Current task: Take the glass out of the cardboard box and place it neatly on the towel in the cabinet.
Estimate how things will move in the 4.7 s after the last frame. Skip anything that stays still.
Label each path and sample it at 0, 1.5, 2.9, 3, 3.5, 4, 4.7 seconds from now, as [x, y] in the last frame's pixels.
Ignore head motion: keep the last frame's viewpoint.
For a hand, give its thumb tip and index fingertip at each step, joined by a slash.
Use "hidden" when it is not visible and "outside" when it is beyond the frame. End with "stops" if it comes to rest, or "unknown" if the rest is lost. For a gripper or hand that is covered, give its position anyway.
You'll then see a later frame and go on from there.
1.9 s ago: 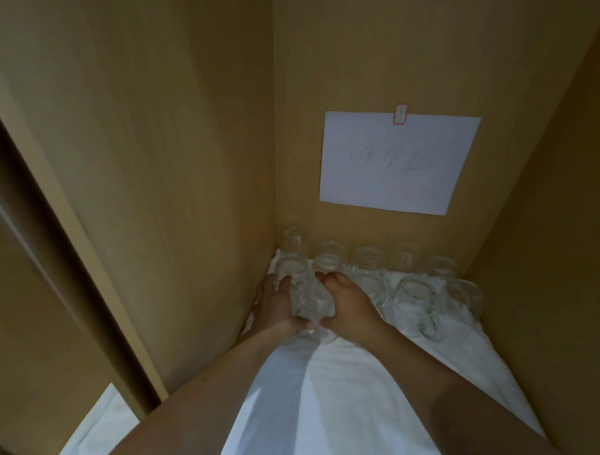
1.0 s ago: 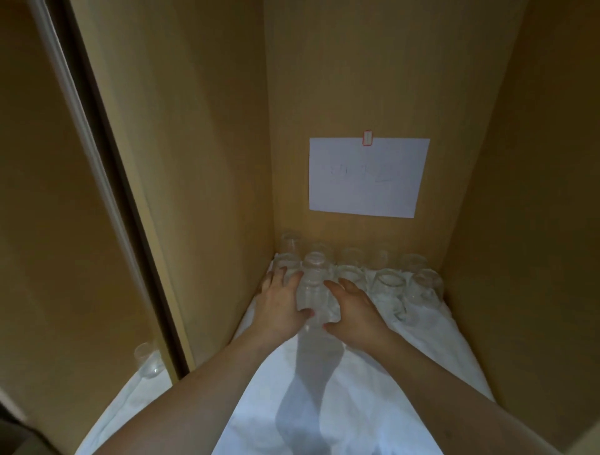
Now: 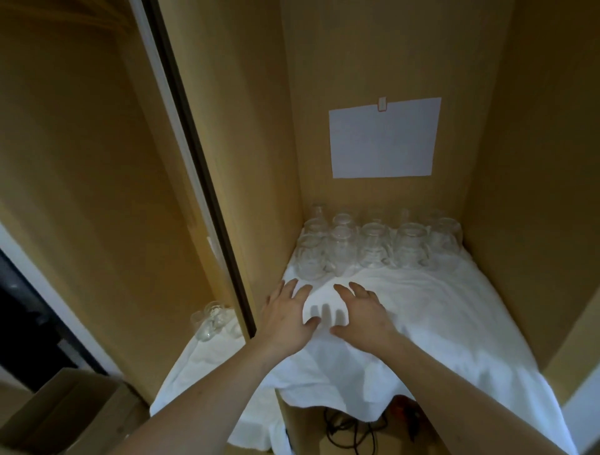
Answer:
left hand: [319, 313]/[308, 280] [93, 394]/[91, 363] [174, 306]/[173, 289] [175, 303]/[176, 287] [183, 301]/[182, 291] [192, 309]/[185, 300] [205, 326]/[194, 313]
right hand: [330, 326]/[337, 281] [108, 419]/[134, 363] [174, 324]/[196, 302] [174, 316]/[197, 297] [187, 314]/[208, 300] [201, 317]/[218, 309] [210, 322]/[214, 325]

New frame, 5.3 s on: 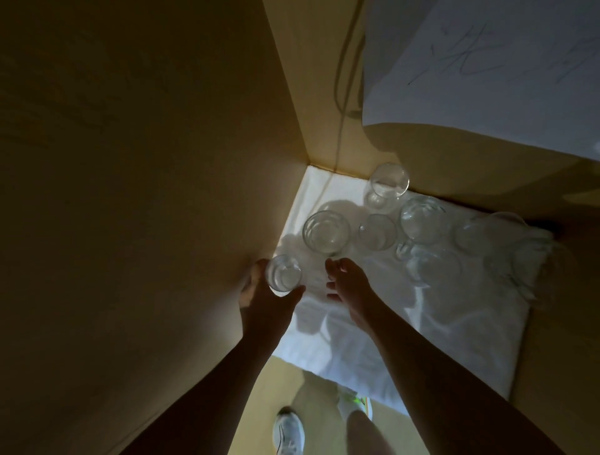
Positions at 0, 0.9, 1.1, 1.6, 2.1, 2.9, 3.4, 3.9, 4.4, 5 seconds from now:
tall clear glass tumbler: [284, 274] [168, 372] hidden hidden hidden hidden hidden hidden hidden hidden
dimpled glass mug with handle: [326, 233] [413, 331] hidden hidden hidden hidden hidden hidden hidden hidden
right hand: [327, 259]/[326, 267] outside unknown

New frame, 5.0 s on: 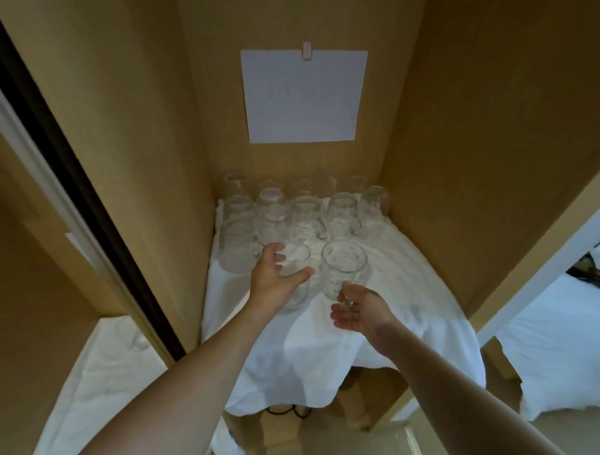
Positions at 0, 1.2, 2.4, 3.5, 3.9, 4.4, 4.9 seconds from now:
tall clear glass tumbler: [292, 277] [288, 275] [288, 268] [385, 221] [351, 228] [343, 230] [350, 225]
dimpled glass mug with handle: [344, 269] [334, 251] [316, 245] [312, 241] [309, 239] [310, 239] [313, 234]
left hand: [313, 269]/[285, 246] [311, 255]/[283, 243] [309, 245]/[277, 238] [332, 254]/[315, 222] [334, 257]/[319, 219] [340, 253]/[323, 218] [342, 243]/[323, 211]
right hand: [343, 286]/[336, 301] [341, 274]/[351, 236] [322, 241]/[324, 215] [381, 222]/[392, 200] [351, 235]/[349, 200] [345, 237]/[336, 203] [353, 238]/[349, 199]

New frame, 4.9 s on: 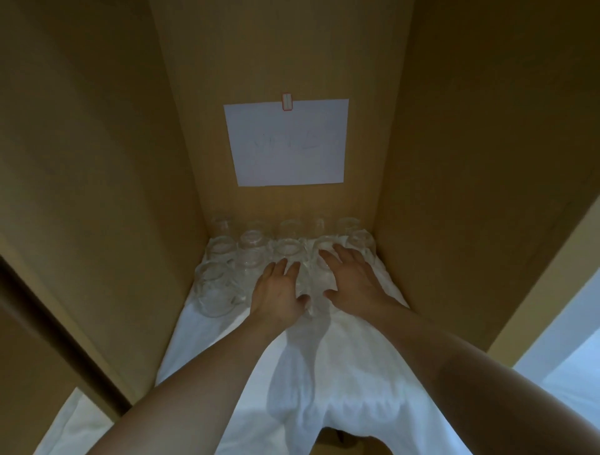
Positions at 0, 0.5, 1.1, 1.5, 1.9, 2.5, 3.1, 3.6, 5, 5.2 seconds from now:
left hand: [310, 294]/[295, 258] [285, 314]/[263, 283] [162, 386]/[144, 350] outside/[1, 442] outside outside [1, 419]/outside [58, 376]/[56, 355] [128, 368]/[124, 344] [125, 371]/[125, 351]
right hand: [323, 290]/[322, 247] [306, 324]/[300, 280] [195, 394]/[188, 334] outside/[70, 421] outside outside [35, 439]/[63, 394] [68, 401]/[102, 371] [141, 379]/[171, 351] [141, 379]/[161, 360]

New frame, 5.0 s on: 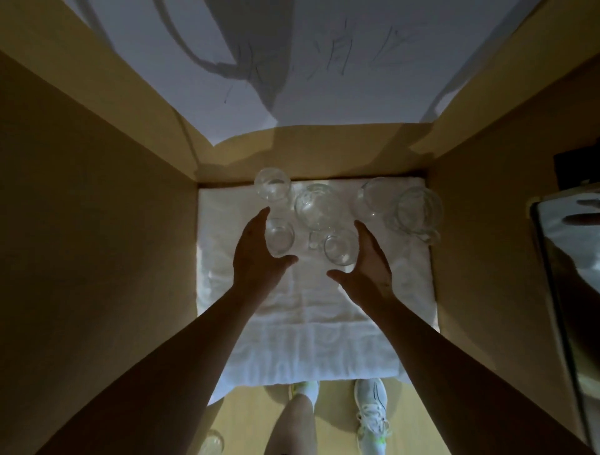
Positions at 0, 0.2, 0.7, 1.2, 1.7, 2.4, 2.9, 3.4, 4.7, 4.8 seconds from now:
tall clear glass tumbler: [279, 236] [281, 241] [278, 267] [280, 380] hidden hidden hidden hidden hidden hidden
tall clear glass tumbler: [339, 249] [345, 252] [369, 275] [475, 404] hidden hidden hidden hidden hidden hidden
left hand: [299, 257]/[264, 209] [295, 260]/[274, 224] [300, 301]/[266, 253] outside/[244, 379] unknown
right hand: [327, 271]/[358, 220] [332, 274]/[352, 239] [344, 299]/[382, 251] [418, 440]/[472, 374] unknown

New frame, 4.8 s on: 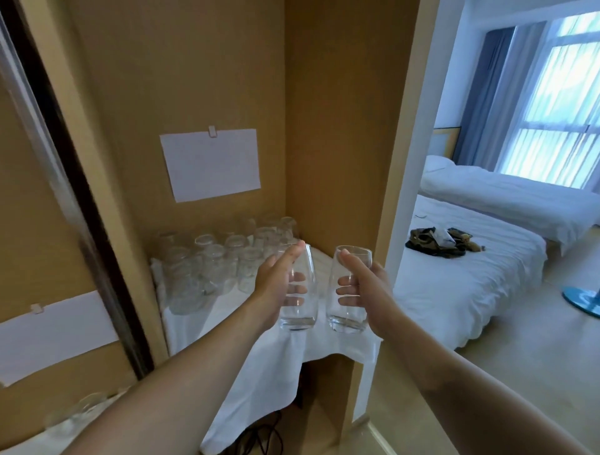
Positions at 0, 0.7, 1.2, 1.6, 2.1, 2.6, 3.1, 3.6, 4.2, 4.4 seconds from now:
tall clear glass tumbler: [296, 286] [275, 277] [282, 275] [287, 277] [288, 275] [286, 276] [286, 275] [287, 277] [260, 285] [252, 288]
tall clear glass tumbler: [349, 289] [314, 270] [310, 261] [312, 263] [311, 250] [303, 243] stops
left hand: [300, 240]/[297, 254] [279, 240]/[275, 254] [289, 248]/[270, 256] [296, 263]/[276, 260] [303, 262]/[279, 259] [300, 264]/[278, 260] [300, 264]/[279, 260] [300, 267]/[278, 260] [252, 276]/[218, 281] [228, 306]/[189, 309]
right hand: [343, 251]/[345, 257] [307, 245]/[316, 251] [296, 254]/[308, 244] [302, 285]/[313, 259] [309, 268]/[319, 243] [309, 249]/[293, 230] [303, 249]/[289, 228] [301, 285]/[294, 270] [275, 308]/[263, 278] [258, 301]/[245, 271]

